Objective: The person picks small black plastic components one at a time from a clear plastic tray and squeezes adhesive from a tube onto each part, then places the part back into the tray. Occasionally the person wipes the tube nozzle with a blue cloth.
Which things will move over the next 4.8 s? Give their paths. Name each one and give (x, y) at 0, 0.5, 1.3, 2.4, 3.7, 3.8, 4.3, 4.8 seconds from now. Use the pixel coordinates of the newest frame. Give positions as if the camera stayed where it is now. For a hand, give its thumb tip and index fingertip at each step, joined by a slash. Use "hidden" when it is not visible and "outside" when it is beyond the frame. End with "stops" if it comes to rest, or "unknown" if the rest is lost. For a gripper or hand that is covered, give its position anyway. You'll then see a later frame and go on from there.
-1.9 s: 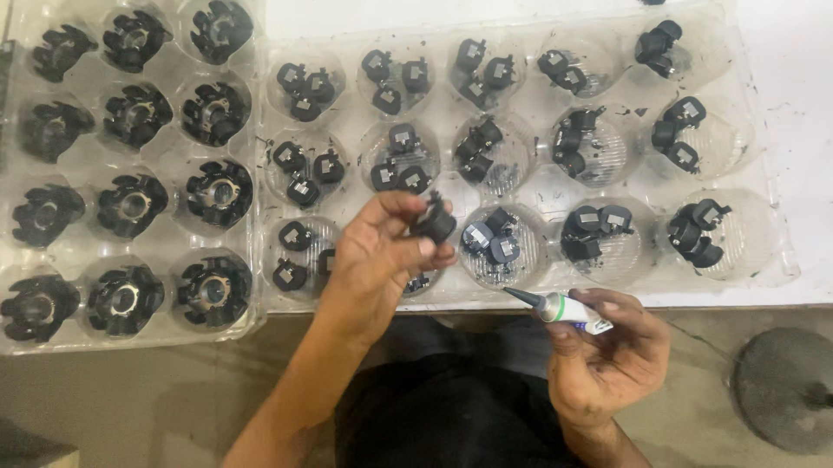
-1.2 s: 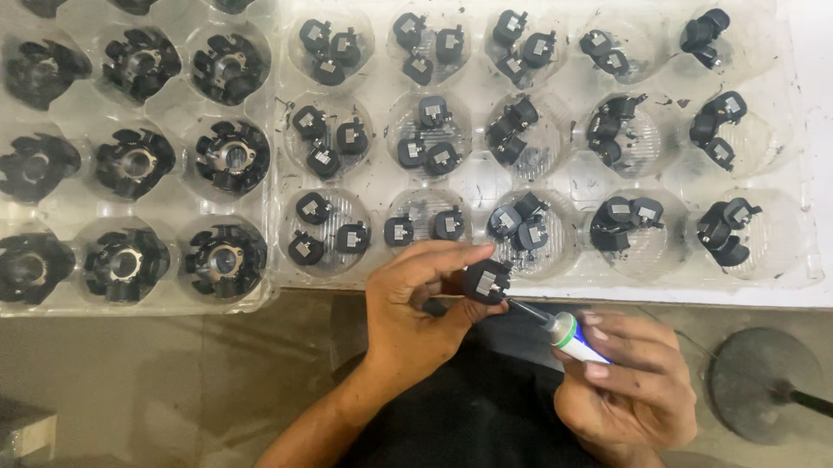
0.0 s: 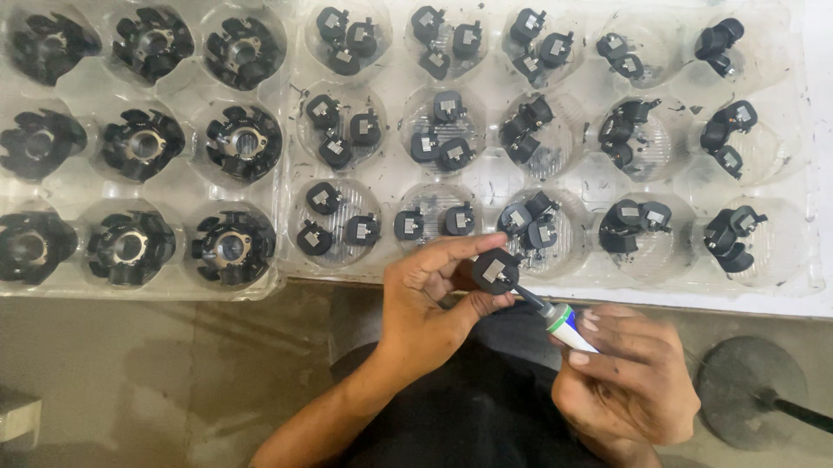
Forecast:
white adhesive tube with dark nozzle: (565, 326) (581, 317) (584, 314) (722, 341) (643, 332) (629, 333) (600, 343) (582, 337)
small black plastic component: (495, 270) (520, 289) (520, 287) (673, 62) (660, 64) stops
small black plastic component: (612, 47) (612, 47) (612, 47) hidden (549, 276) (530, 280) (520, 292) (519, 288)
left hand: (504, 296)/(499, 241) (516, 308)/(523, 263) (507, 293)/(542, 269) (669, 70)/(673, 43) (587, 284)/(585, 249) (561, 301)/(555, 258) (522, 306)/(526, 267) (521, 310)/(526, 260)
right hand: (568, 325)/(584, 346) (583, 316)/(610, 341) (592, 314)/(610, 333) (714, 347)/(749, 366) (635, 337)/(683, 353) (624, 337)/(668, 354) (598, 341)/(639, 362) (592, 341)/(616, 357)

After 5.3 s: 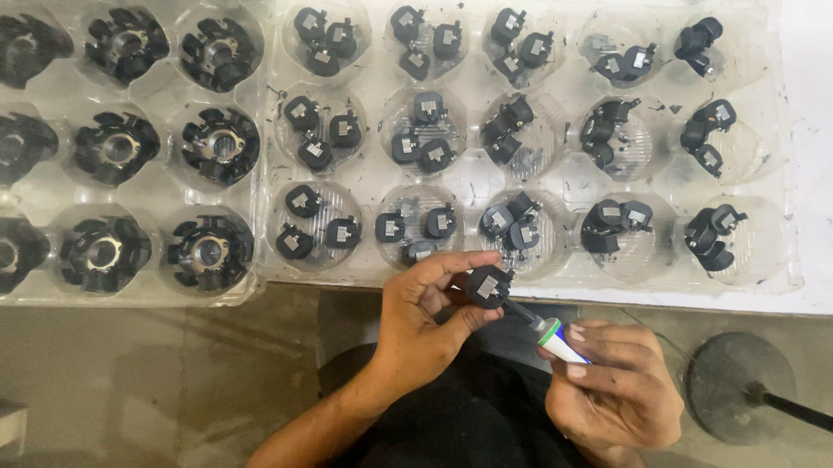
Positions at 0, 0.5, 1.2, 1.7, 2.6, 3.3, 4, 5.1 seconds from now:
white adhesive tube with dark nozzle: (554, 339) (552, 330) (560, 325) (564, 319) (682, 356) (698, 349) (612, 309) (560, 337)
small black plastic component: (488, 286) (496, 287) (499, 297) (505, 294) (623, 33) (614, 33) (606, 32) (606, 32)
small black plastic component: (610, 65) (610, 65) (610, 65) (610, 65) (610, 65) (546, 139) (460, 238) (490, 286)
left hand: (493, 311)/(493, 258) (505, 309)/(503, 262) (496, 316)/(513, 276) (501, 312)/(522, 275) (615, 14)/(618, 15) (651, 68)/(634, 36) (481, 276)/(468, 232) (499, 313)/(499, 259)
right hand: (559, 340)/(580, 360) (552, 330)/(585, 349) (557, 320)/(592, 346) (567, 319)/(602, 339) (667, 356)/(717, 376) (688, 352)/(732, 375) (600, 320)/(660, 326) (573, 351)/(591, 362)

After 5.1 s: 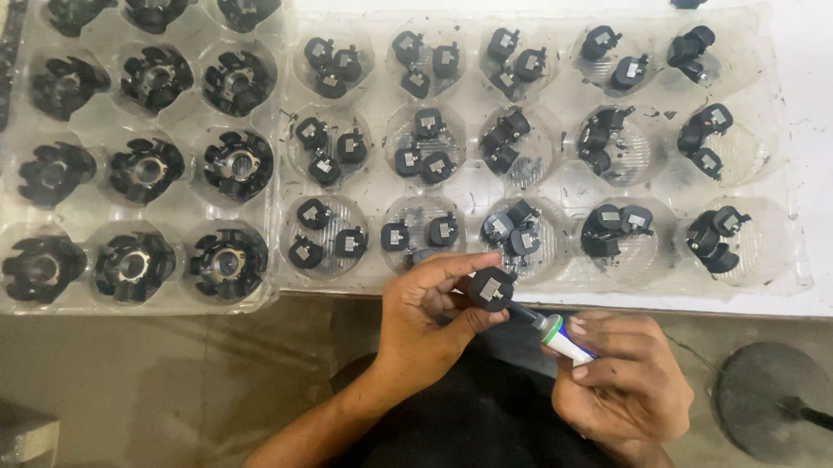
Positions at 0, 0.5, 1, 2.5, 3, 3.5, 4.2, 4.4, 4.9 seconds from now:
white adhesive tube with dark nozzle: (558, 335) (554, 327) (571, 324) (665, 335) (645, 340) (631, 328) (696, 348) (646, 346) (596, 347)
small black plastic component: (491, 289) (491, 281) (506, 292) (569, 125) hidden hidden (592, 73) stops
small black plastic component: (609, 118) (609, 118) (609, 118) (609, 118) (609, 118) (612, 133) (620, 169) (561, 247) (518, 288)
left hand: (498, 313)/(495, 260) (497, 305)/(492, 251) (502, 313)/(502, 268) (583, 151)/(586, 106) (623, 83)/(591, 48) (625, 135)/(623, 115) (665, 209)/(641, 172) (594, 274)/(588, 237) (528, 303)/(527, 264)
right hand: (572, 349)/(588, 358) (570, 333)/(585, 347) (558, 322)/(600, 347) (648, 339)/(699, 366) (634, 348)/(677, 362) (621, 337)/(660, 349) (678, 356)/(723, 376) (629, 352)/(681, 374) (582, 344)/(639, 372)

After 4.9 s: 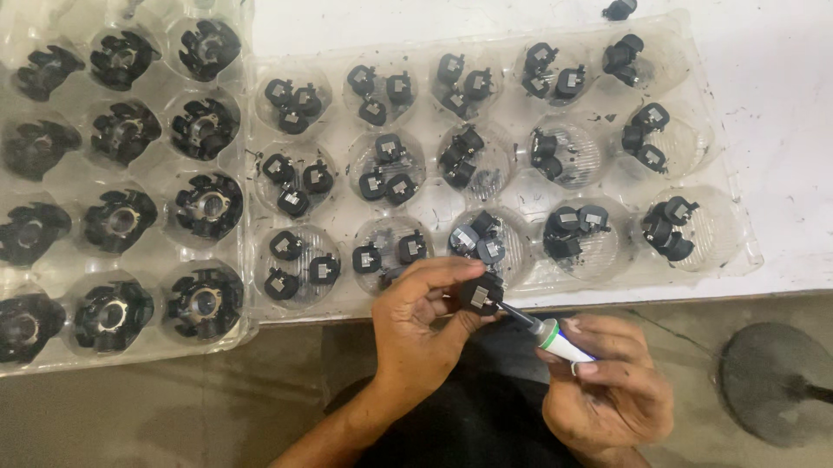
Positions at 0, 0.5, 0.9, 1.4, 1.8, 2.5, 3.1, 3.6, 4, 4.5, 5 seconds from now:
white adhesive tube with dark nozzle: (556, 342) (536, 345) (536, 343) (532, 342) (529, 331) (541, 335) (560, 333) (648, 364) (676, 372) (677, 372) (636, 317)
small black plastic component: (480, 294) (475, 299) (476, 295) (475, 292) (488, 297) (490, 311) (488, 308) (581, 158) (592, 167) (585, 166) (585, 166)
small black plastic component: (543, 146) (543, 146) (543, 146) (543, 146) (543, 146) (543, 146) (543, 146) hidden hidden hidden (513, 253)
left hand: (487, 307)/(479, 270) (471, 319)/(473, 271) (479, 318)/(475, 267) (484, 317)/(475, 267) (485, 314)/(485, 272) (474, 326)/(496, 291) (480, 316)/(500, 285) (584, 184)/(588, 146) (582, 183)/(599, 152) (552, 145)/(561, 131) (522, 276)/(501, 233)
right hand: (544, 341)/(595, 362) (541, 351)/(565, 365) (539, 344)/(559, 363) (535, 343)/(553, 362) (532, 335)/(554, 347) (542, 334)/(562, 354) (566, 336)/(594, 354) (632, 366)/(681, 388) (656, 369)/(705, 391) (668, 370)/(711, 400) (610, 320)/(655, 346)

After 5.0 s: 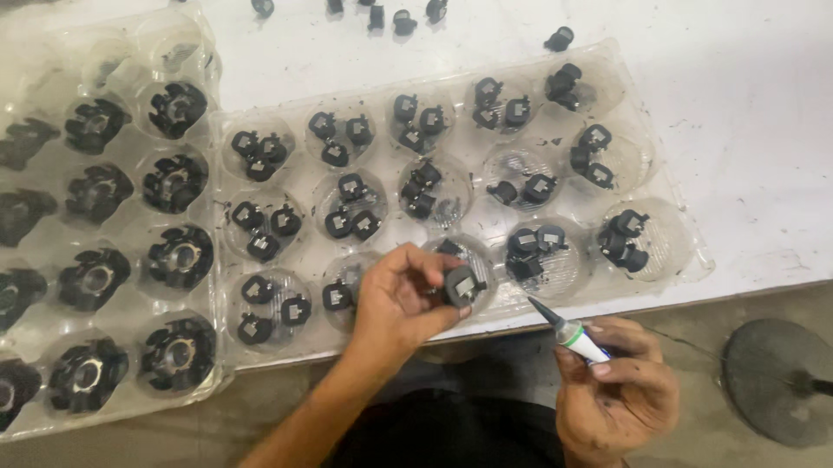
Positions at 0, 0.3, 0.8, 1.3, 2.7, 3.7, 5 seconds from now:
white adhesive tube with dark nozzle: (579, 341) (498, 361) (466, 385) (464, 385) (471, 378) (579, 377) (598, 365)
small black plastic component: (462, 285) (414, 321) (402, 343) (398, 340) (423, 352) (483, 178) (508, 160)
small black plastic component: (504, 191) (504, 191) (504, 191) (504, 191) (504, 191) (504, 191) (488, 197)
left hand: (467, 309)/(442, 269) (427, 344)/(404, 297) (409, 366)/(392, 320) (408, 365)/(390, 314) (413, 373)/(426, 330) (483, 201)/(479, 164) (487, 191)/(499, 194)
right hand: (557, 345)/(599, 368) (490, 360)/(524, 378) (471, 390)/(485, 402) (471, 390)/(483, 407) (463, 373)/(492, 402) (560, 375)/(614, 405) (582, 367)/(630, 389)

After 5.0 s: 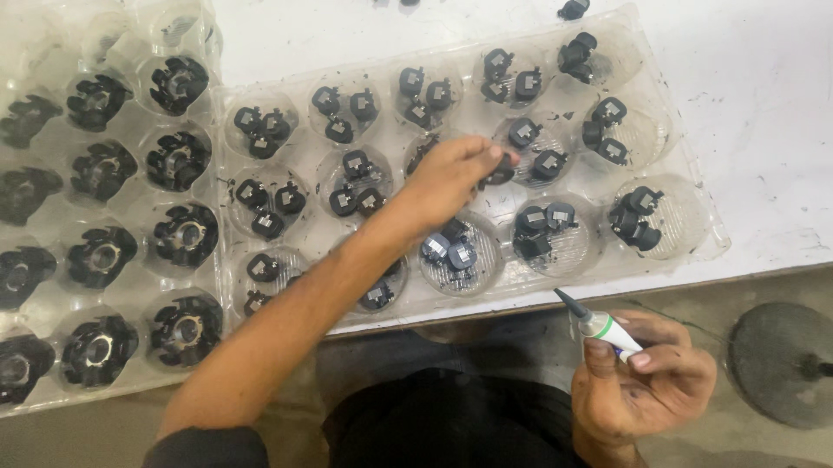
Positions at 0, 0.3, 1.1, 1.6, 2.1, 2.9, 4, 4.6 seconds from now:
white adhesive tube with dark nozzle: (610, 333) (550, 317) (499, 332) (497, 336) (497, 335) (506, 330) (575, 332) (575, 332)
small black plastic component: (498, 166) (452, 258) (436, 292) (440, 291) (440, 288) (463, 307) (470, 206) (509, 164)
left hand: (498, 159)/(510, 163) (456, 280)/(434, 245) (440, 306)/(431, 262) (442, 311)/(434, 264) (445, 310)/(435, 261) (453, 326)/(463, 285) (474, 231)/(466, 190) (522, 174)/(485, 148)
right hand: (594, 335)/(643, 356) (535, 325)/(581, 337) (495, 333)/(527, 347) (495, 337)/(517, 356) (495, 336)/(517, 357) (497, 323)/(534, 349) (557, 336)/(610, 359) (562, 338)/(607, 352)

